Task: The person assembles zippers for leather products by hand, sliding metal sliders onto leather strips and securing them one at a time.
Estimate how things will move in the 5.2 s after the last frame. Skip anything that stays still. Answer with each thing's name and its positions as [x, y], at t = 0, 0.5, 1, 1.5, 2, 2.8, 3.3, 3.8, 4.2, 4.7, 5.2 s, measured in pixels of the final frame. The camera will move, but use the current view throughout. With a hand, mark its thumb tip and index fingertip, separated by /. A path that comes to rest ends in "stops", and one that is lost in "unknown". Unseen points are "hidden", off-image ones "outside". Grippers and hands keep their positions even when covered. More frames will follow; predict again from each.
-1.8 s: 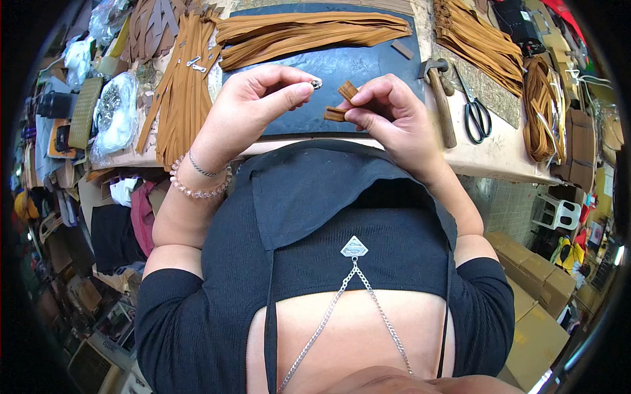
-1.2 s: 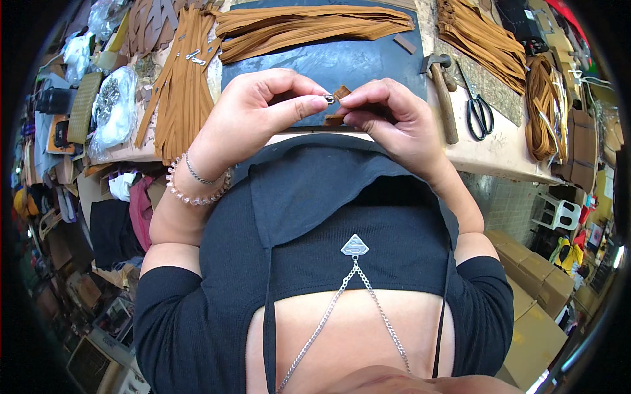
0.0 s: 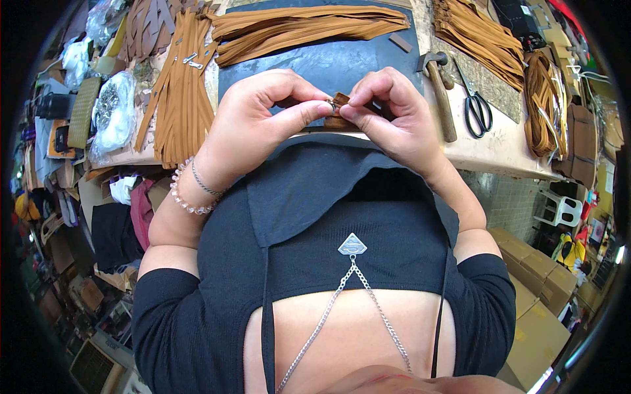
metal zipper slider: [334, 105] [333, 101] [323, 88] [328, 90] [333, 84] [343, 89] [338, 91] [340, 89] [342, 88] [345, 97] [353, 112]
brown zipper strip: [339, 108] [337, 104] [337, 96] [338, 93] [346, 82] [351, 85] [350, 91] [349, 87] [352, 84] [354, 89] [361, 103]
left hand: [322, 113]/[319, 106] [322, 102]/[323, 100] [307, 86]/[316, 93] [316, 82]/[317, 100] [319, 79]/[325, 94] [328, 93]/[334, 96] [323, 90]/[330, 95] [327, 90]/[332, 92] [340, 100]/[335, 96] [326, 108]/[324, 98] [328, 116]/[332, 107]
right hand: [348, 113]/[352, 104] [347, 111]/[355, 104] [341, 107]/[338, 91] [343, 103]/[339, 91] [340, 105]/[347, 95] [343, 101]/[357, 99] [347, 105]/[362, 84] [343, 102]/[362, 89] [344, 103]/[364, 94] [349, 105]/[364, 78] [359, 116]/[376, 86]

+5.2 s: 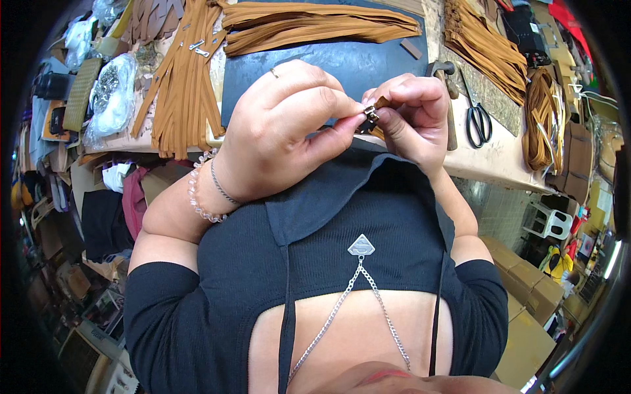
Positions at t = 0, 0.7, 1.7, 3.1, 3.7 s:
metal zipper slider: [371, 115] [378, 114] [378, 119] [384, 139] [345, 89]
brown zipper strip: [378, 106] [385, 106] [386, 109] [398, 138] [360, 98]
left hand: [344, 116]/[351, 108] [355, 126]/[358, 109] [355, 130]/[367, 109] [361, 156]/[369, 134] [343, 107]/[347, 83]
right hand: [373, 120]/[393, 91] [378, 119]/[411, 115] [380, 114]/[383, 65] [372, 152]/[375, 139] [363, 108]/[367, 91]

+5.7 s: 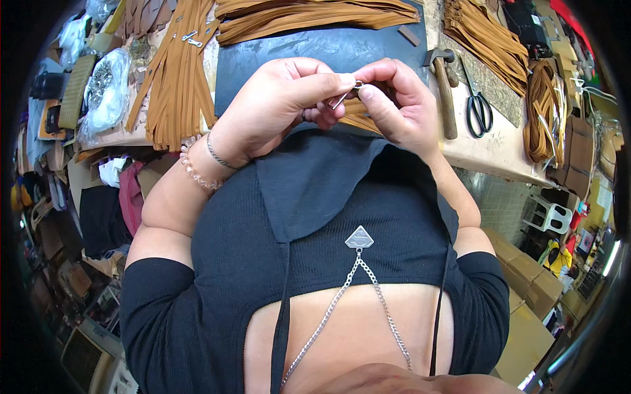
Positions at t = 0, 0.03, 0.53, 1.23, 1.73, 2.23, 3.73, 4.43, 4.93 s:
metal zipper slider: [355, 87] [355, 87] [355, 71] [361, 71] [357, 71] [355, 72] [358, 74] [379, 106] [372, 105]
brown zipper strip: [360, 110] [360, 110] [359, 95] [358, 92] [357, 91] [356, 92] [361, 102] [384, 98] [365, 109]
left hand: [347, 76]/[341, 96] [346, 75]/[342, 96] [342, 61]/[341, 76] [346, 64]/[348, 76] [349, 66]/[346, 80] [343, 65]/[340, 80] [350, 91]/[345, 79] [347, 105]/[366, 92] [343, 104]/[347, 94]
right hand: [358, 91]/[354, 80] [358, 91]/[354, 80] [370, 85]/[359, 60] [369, 81]/[379, 69] [365, 80]/[375, 69] [361, 85]/[377, 71] [360, 90]/[363, 70] [369, 111]/[392, 78] [366, 112]/[370, 90]

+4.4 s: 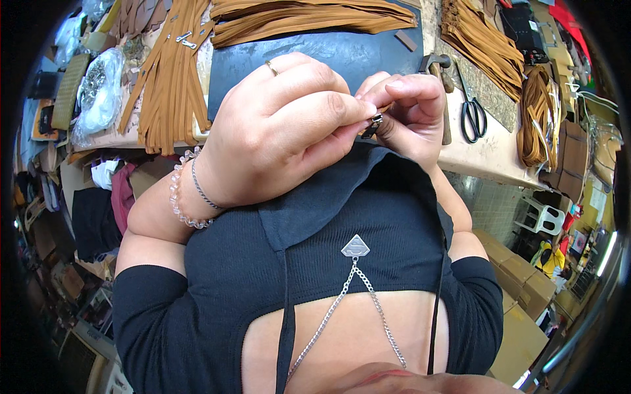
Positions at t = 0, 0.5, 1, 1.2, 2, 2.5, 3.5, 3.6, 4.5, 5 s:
metal zipper slider: [375, 122] [367, 121] [367, 112] [368, 113] [355, 102] [347, 112] [364, 119] [364, 118] [351, 108] [348, 119]
brown zipper strip: [380, 113] [360, 125] [352, 119] [352, 119] [364, 101] [362, 111] [374, 117] [374, 116] [364, 104] [362, 116]
left hand: [342, 121]/[362, 108] [337, 119]/[342, 109] [347, 107]/[344, 109] [346, 106]/[346, 104] [341, 115]/[344, 98] [332, 123]/[335, 106] [349, 126]/[354, 106] [349, 126]/[354, 106] [334, 121]/[340, 100] [340, 133]/[337, 110]
right hand: [364, 125]/[389, 93] [361, 127]/[366, 106] [365, 119]/[361, 86] [362, 119]/[358, 91] [356, 118]/[363, 83] [358, 125]/[385, 106] [363, 115]/[395, 101] [362, 118]/[395, 100] [349, 122]/[346, 109] [350, 132]/[351, 116]

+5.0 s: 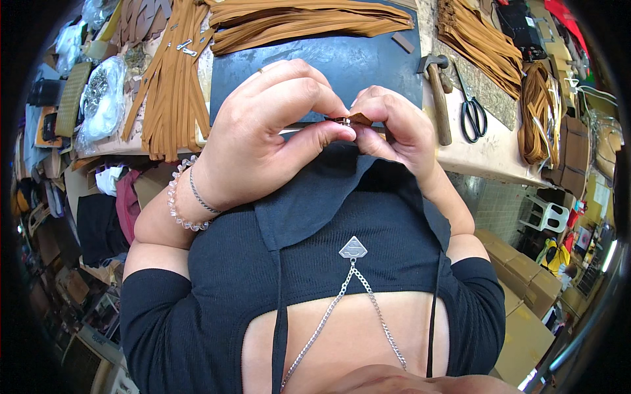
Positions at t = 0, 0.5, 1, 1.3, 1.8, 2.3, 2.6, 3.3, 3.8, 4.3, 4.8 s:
metal zipper slider: [345, 122] [343, 119] [350, 121] [348, 118] [339, 121] [331, 124] [337, 102] [327, 115] [334, 108] [341, 101] [347, 94]
brown zipper strip: [359, 119] [357, 118] [358, 116] [355, 113] [348, 110] [348, 106] [350, 98] [345, 107] [339, 95] [333, 94] [345, 91]
left hand: [338, 136]/[334, 114] [338, 132]/[333, 115] [341, 131]/[335, 119] [338, 129]/[333, 111] [335, 122]/[331, 108] [326, 100]/[333, 100] [333, 113]/[335, 89] [319, 101]/[327, 99] [324, 106]/[327, 98] [313, 100]/[318, 98] [332, 115]/[326, 85]
right hand: [348, 135]/[348, 120] [348, 133]/[346, 119] [348, 128]/[340, 112] [343, 124]/[333, 112] [342, 122]/[336, 110] [333, 119]/[331, 105] [342, 112]/[340, 104] [331, 128]/[345, 112] [324, 120]/[339, 104] [329, 110]/[343, 113] [341, 109]/[346, 112]

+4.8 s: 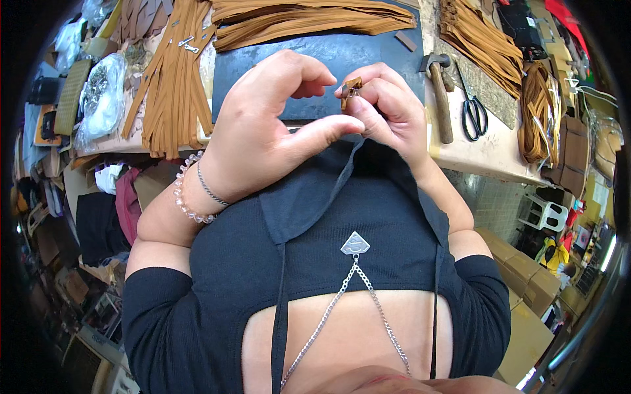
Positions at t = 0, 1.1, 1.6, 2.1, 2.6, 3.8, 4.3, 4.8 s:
metal zipper slider: [353, 91] [361, 121] [349, 106] [345, 110] [352, 110] [351, 109] [344, 119] [340, 124]
brown zipper strip: [351, 88] [368, 121] [354, 103] [348, 104] [343, 101] [354, 114] [333, 117] [347, 117]
left hand: [339, 111]/[334, 81] [336, 131]/[343, 113] [333, 118]/[336, 109] [335, 115]/[334, 112] [336, 114]/[336, 109] [337, 116]/[340, 102] [329, 130]/[337, 110] [338, 139]/[339, 114]
right hand: [347, 106]/[352, 109] [365, 130]/[382, 114] [363, 117]/[381, 92] [355, 121]/[371, 96] [360, 115]/[351, 91] [359, 118]/[356, 98] [356, 131]/[359, 112] [352, 135]/[356, 118]

